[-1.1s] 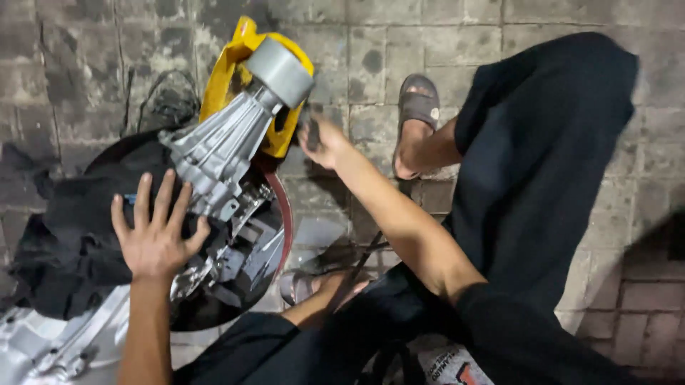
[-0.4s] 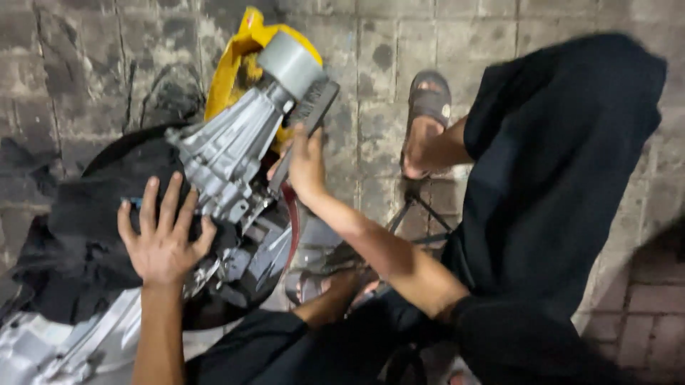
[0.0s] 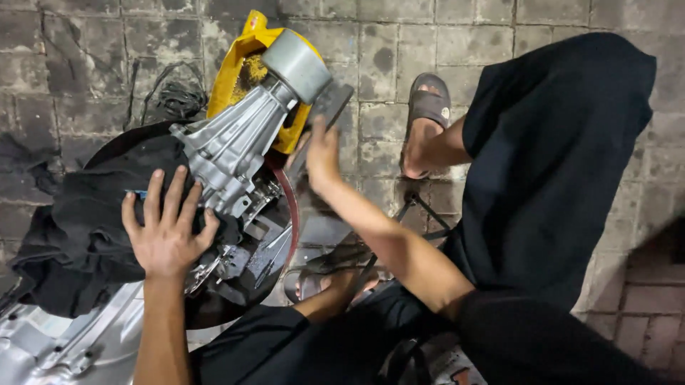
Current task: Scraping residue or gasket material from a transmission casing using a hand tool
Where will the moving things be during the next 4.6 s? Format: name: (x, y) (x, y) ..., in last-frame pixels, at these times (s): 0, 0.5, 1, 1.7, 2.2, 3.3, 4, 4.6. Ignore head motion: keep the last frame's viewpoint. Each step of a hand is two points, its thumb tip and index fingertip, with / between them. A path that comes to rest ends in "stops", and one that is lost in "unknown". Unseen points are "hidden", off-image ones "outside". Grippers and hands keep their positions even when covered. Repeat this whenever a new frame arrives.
dark wire brush: (321, 123) (315, 125) (326, 120) (329, 112) (323, 114) (323, 109) (342, 103) (341, 103)
right hand: (321, 115)/(314, 127) (319, 118)/(310, 125) (327, 103)/(320, 112) (330, 100)/(319, 111) (324, 101)/(304, 127) (327, 94)/(314, 112) (331, 112)/(353, 97) (336, 119)/(352, 93)

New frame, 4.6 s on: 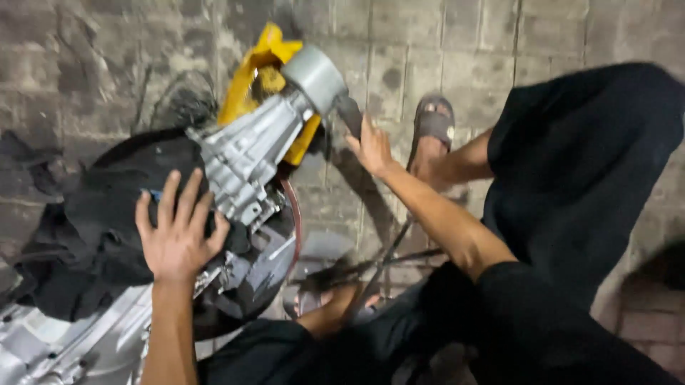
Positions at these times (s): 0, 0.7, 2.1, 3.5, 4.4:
dark wire brush: (352, 120) (354, 131) (318, 64) (311, 53) (308, 82)
right hand: (347, 135)/(364, 111) (340, 135)/(362, 117) (330, 72)/(335, 91) (318, 61)/(342, 79) (315, 103)/(304, 58)

